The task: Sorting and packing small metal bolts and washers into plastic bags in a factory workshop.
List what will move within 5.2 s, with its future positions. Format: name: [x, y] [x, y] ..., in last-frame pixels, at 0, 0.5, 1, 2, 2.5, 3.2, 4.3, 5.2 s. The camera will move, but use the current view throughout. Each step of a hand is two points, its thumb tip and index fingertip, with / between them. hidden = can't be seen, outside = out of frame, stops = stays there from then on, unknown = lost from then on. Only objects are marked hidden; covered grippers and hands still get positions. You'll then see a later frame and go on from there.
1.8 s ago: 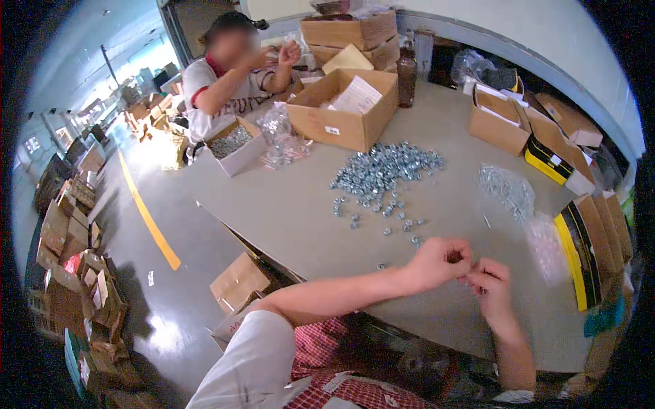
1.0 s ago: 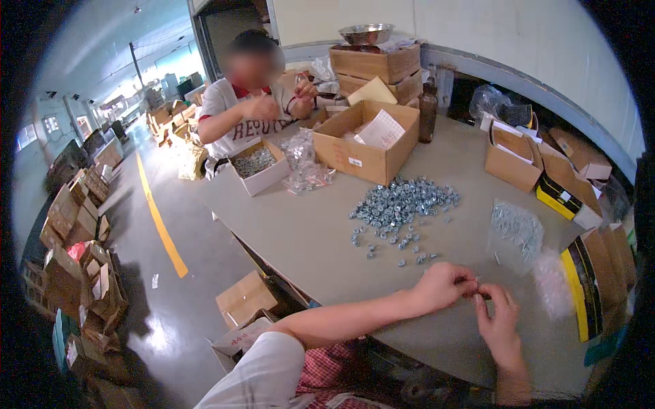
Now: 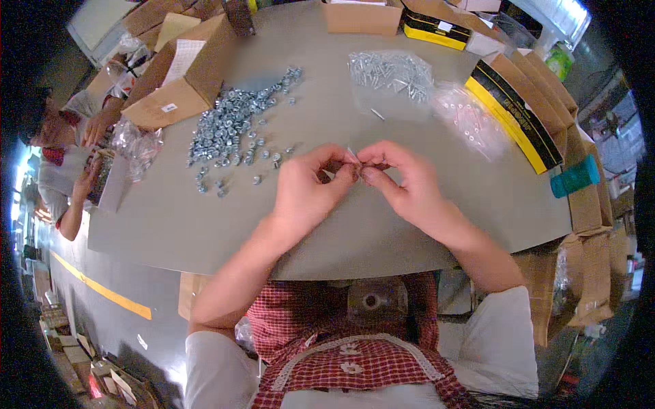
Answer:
small clear zip bag: [355, 164] [356, 168] [360, 174] [308, 163] [285, 300] hidden hidden hidden
small bunch of silver nuts: [276, 156] [276, 156] [276, 156] [279, 161] [281, 163] [345, 189] hidden hidden
left hand: [350, 169]/[350, 165] [350, 171]/[348, 171] [344, 180]/[338, 182] [268, 158]/[249, 134] [316, 303]/[289, 282] [393, 308]/[386, 281] [397, 304]/[383, 282] [398, 301]/[383, 284]
right hand: [368, 172]/[363, 158] [364, 186]/[363, 164] [376, 180]/[374, 163] [366, 218]/[336, 184] [289, 176]/[278, 152] [360, 201]/[343, 172] [351, 90]/[374, 62] [409, 167]/[406, 137]

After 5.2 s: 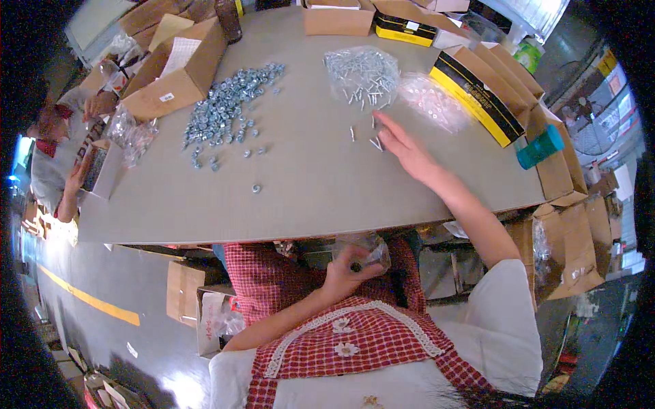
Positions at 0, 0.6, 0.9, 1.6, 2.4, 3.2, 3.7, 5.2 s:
small clear zip bag: hidden hidden hidden hidden [322, 222] [438, 210] hidden hidden
small bunch of silver bolts: [372, 138] [368, 210] [364, 264] hidden hidden hidden hidden hidden
left hand: [380, 267]/[364, 254] [376, 269]/[363, 258] [382, 269]/[371, 252] [325, 276]/[323, 267] [304, 211]/[306, 206] [331, 172]/[330, 181] [318, 178]/[319, 176] [327, 188]/[326, 185]
right hand: [378, 139]/[374, 117] [349, 180]/[339, 155] [391, 234]/[380, 259] [349, 258]/[342, 249] [339, 214]/[339, 205] [453, 198]/[450, 200] [458, 154]/[461, 149] [348, 183]/[348, 182]

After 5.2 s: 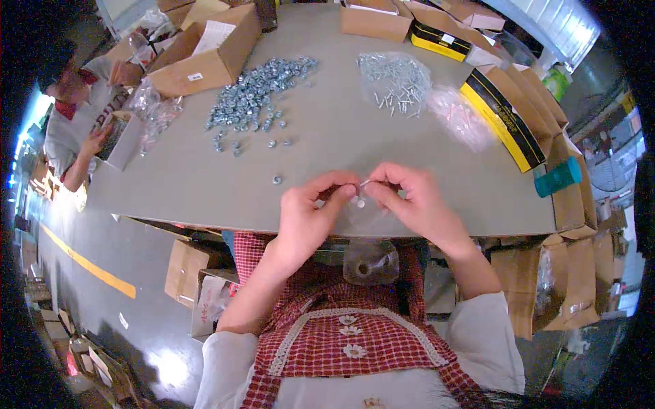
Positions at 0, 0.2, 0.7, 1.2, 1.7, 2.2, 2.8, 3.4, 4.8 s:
small clear zip bag: [364, 207] [357, 210] [366, 226] [353, 230] [360, 228] [364, 219] [346, 228] [328, 183] hidden
left hand: [351, 189]/[350, 185] [345, 195]/[343, 191] [346, 199]/[341, 203] [345, 200]/[338, 211] [349, 210]/[340, 208] [348, 204]/[345, 205] [332, 208]/[330, 203] [312, 168]/[328, 166] [308, 282]/[299, 267]
right hand: [372, 187]/[372, 186] [363, 194]/[363, 194] [363, 210]/[366, 214] [368, 238]/[369, 241] [372, 214]/[364, 195] [363, 206]/[363, 196] [352, 230]/[350, 219] [355, 234]/[334, 201] [272, 184]/[262, 142]

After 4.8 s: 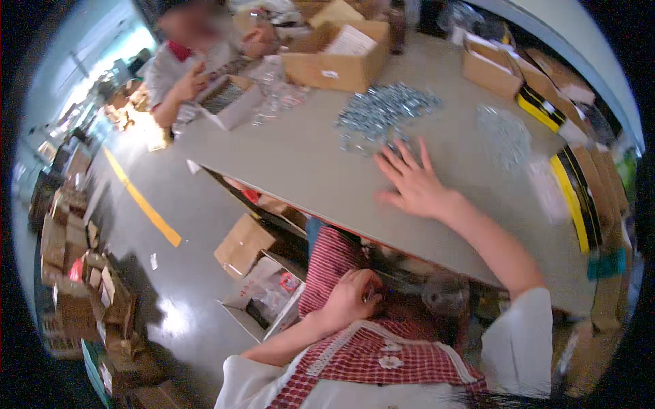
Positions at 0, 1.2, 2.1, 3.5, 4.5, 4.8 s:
small clear zip bag: hidden hidden hidden hidden [437, 253] [449, 266]
left hand: [380, 295]/[377, 278] [442, 317]/[437, 301] [443, 312]/[438, 294] [438, 304]/[438, 288] [423, 245]/[425, 243] [439, 256]/[443, 253]
right hand: [379, 198]/[381, 157] [460, 230]/[447, 251] [476, 209]/[486, 182] [494, 271]/[481, 264] [450, 260]/[455, 254] [456, 265]/[463, 257]

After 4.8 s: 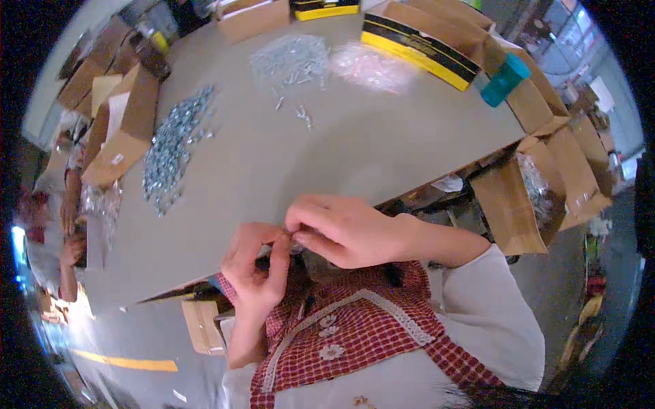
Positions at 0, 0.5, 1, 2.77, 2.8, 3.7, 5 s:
small clear zip bag: [295, 244] [305, 201] [495, 169] hidden hidden hidden hidden
small clear zip bag: hidden hidden hidden [288, 207] [290, 205] [286, 194] [255, 193]
left hand: [280, 241]/[279, 238] [287, 198]/[288, 199] [283, 185]/[286, 181] [261, 195]/[256, 193] [251, 190]/[242, 190] [279, 193]/[278, 198] [256, 197]/[263, 198]
right hand: [301, 237]/[298, 226] [409, 192]/[408, 201] [503, 175]/[501, 169] [308, 206]/[318, 210] [309, 205]/[320, 209] [297, 210]/[297, 191] [282, 207]/[266, 197]

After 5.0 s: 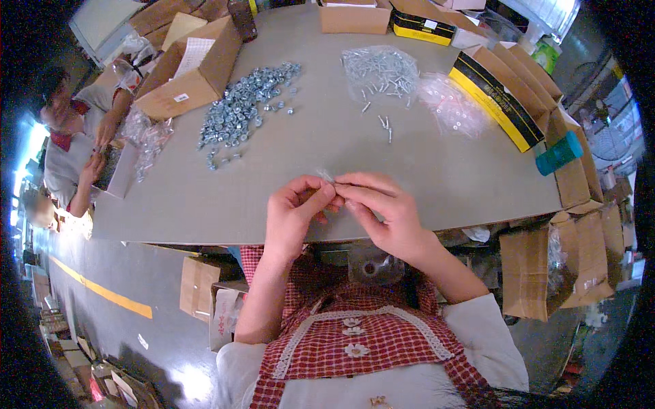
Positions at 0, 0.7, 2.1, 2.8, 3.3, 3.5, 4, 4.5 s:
small clear zip bag: [329, 182] [331, 193] [336, 206] [315, 200] [315, 193] [315, 194] [310, 199] [324, 207]
left hand: [328, 187]/[331, 190] [328, 195]/[326, 197] [326, 200]/[326, 202] [316, 198]/[312, 206] [318, 199]/[316, 201] [316, 200]/[316, 199] [310, 202]/[310, 202] [318, 212]/[317, 213]
right hand: [351, 204]/[342, 190] [345, 203]/[340, 193] [342, 202]/[334, 195] [329, 213]/[321, 195] [334, 206]/[331, 196] [334, 204]/[331, 195] [331, 214]/[321, 193] [334, 209]/[329, 200]

